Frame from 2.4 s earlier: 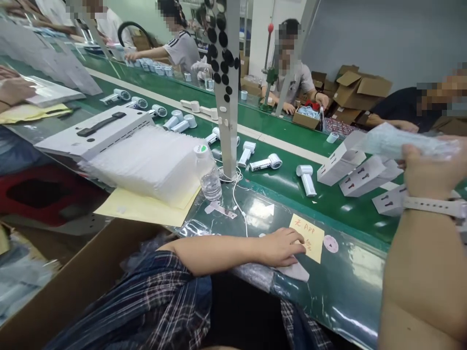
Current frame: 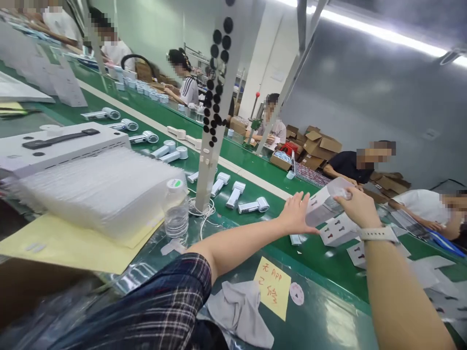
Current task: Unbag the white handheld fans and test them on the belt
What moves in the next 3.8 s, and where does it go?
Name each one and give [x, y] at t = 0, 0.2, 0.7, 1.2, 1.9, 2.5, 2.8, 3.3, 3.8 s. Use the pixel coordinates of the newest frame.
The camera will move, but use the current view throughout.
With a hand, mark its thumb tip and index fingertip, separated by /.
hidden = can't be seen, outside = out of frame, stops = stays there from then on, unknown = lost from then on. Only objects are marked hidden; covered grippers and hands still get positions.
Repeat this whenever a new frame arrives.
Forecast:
white fan in plastic bag: [343, 193] [347, 207] [356, 232] hidden hidden hidden hidden hidden hidden
white product box: [326, 203] [329, 206] [337, 233] [337, 230] [337, 228] hidden hidden hidden hidden
grey wiping cloth: [241, 310] [241, 310] [241, 310] [241, 310] [241, 310] [241, 310] [247, 278] [229, 310] [222, 315]
white handheld fan: [254, 206] [254, 206] [254, 206] [254, 206] [268, 213] [213, 261] [201, 263] [191, 260] [172, 262]
white handheld fan: [297, 238] [297, 238] [297, 238] [297, 238] [302, 236] [233, 258] [233, 242] [229, 240] [226, 243]
white charging cable: [204, 220] [204, 220] [204, 220] [204, 220] [204, 220] [204, 220] [199, 311] [185, 321] [186, 306]
left hand: [319, 238]/[309, 197] [324, 234]/[316, 194] [331, 267]/[325, 218] [290, 229]/[286, 209] [272, 226]/[267, 213] [237, 225]/[251, 234] [226, 232]/[241, 229] [218, 218]/[235, 241] [219, 238]/[236, 255]
right hand: [333, 196]/[339, 192] [342, 208]/[342, 200] [349, 238]/[346, 234] unknown

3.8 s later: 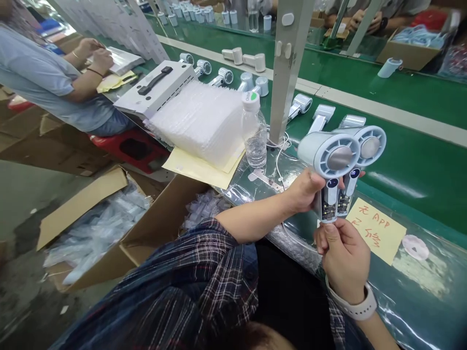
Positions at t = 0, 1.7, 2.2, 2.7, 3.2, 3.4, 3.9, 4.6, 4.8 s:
grey wiping cloth: [321, 238] [360, 198] [344, 188] [331, 180] [321, 175] stops
white handheld fan: [330, 173] [306, 211] [303, 213] [280, 199] [340, 225] [334, 188] [355, 211] [333, 202] [333, 208]
white handheld fan: [358, 165] [327, 218] [306, 226] [300, 200] [385, 244] [405, 278] [449, 280] [378, 251] [380, 257]
white charging cable: [283, 222] [292, 175] stops
left hand: [319, 163]/[331, 187] [282, 194]/[310, 226] [287, 203]/[306, 228] [252, 190]/[284, 211] [338, 239]/[334, 228] [346, 206]/[348, 206] [368, 255]/[356, 219] [341, 231]/[332, 208] [343, 237]/[333, 213]
right hand: [326, 219]/[323, 235] [354, 209]/[365, 181] [321, 186]/[315, 193] [320, 195]/[332, 168] [365, 260]/[365, 234] [387, 281]/[364, 257] [385, 274]/[392, 255] [362, 250]/[359, 234] [358, 250]/[358, 236]

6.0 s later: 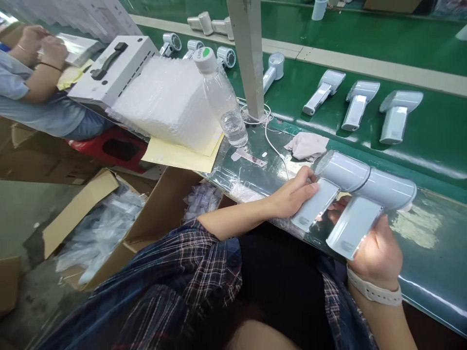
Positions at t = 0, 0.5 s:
white handheld fan: [327, 188] [356, 183]
white handheld fan: [369, 207] [398, 205]
left hand: [326, 183]/[314, 184] [356, 205]/[340, 184]
right hand: [385, 210]/[351, 199] [403, 208]/[380, 198]

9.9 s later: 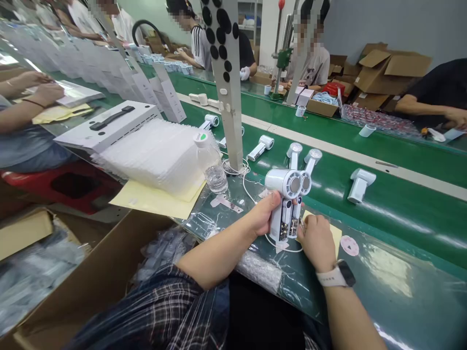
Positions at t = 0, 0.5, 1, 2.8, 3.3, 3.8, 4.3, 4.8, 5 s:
white charging cable: [255, 206] [257, 249] [263, 258] [247, 224] hidden hidden hidden hidden hidden
white handheld fan: [282, 199] [272, 198] [266, 199] [233, 213] [225, 198] stops
white handheld fan: [298, 199] [291, 194] [289, 194] [248, 202] stops
white handheld fan: [312, 161] [312, 161] [312, 161] [270, 185] [271, 236] [319, 249] [291, 237] [280, 234] [283, 233]
white handheld fan: [360, 185] [360, 185] [360, 185] [274, 177] [303, 233] [366, 271] [330, 257] [318, 256] [317, 248]
left hand: [275, 189]/[292, 205] [251, 186]/[281, 206] [242, 187]/[276, 207] [202, 214]/[237, 208] unknown
right hand: [303, 216]/[305, 224] [278, 239]/[276, 253] [286, 246]/[284, 262] [277, 200]/[285, 198] [288, 257]/[289, 243] [338, 277]/[330, 262] [319, 268]/[315, 254] [316, 260]/[309, 253] [314, 255]/[307, 249]

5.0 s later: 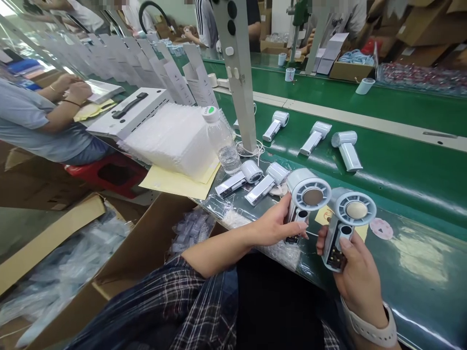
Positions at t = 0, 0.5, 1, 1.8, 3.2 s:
white handheld fan: [304, 206] [302, 204] [299, 207] [302, 210] [316, 219]
white handheld fan: [347, 224] [345, 223] [345, 227] [341, 230] [369, 240]
left hand: [311, 228]/[304, 207] [309, 224]/[303, 207] [305, 234]/[299, 211] [316, 237]/[299, 208] [311, 227]/[321, 207]
right hand: [338, 233]/[329, 228] [339, 231]/[328, 226] [341, 231]/[331, 219] [350, 233]/[332, 229] [385, 238]/[362, 229]

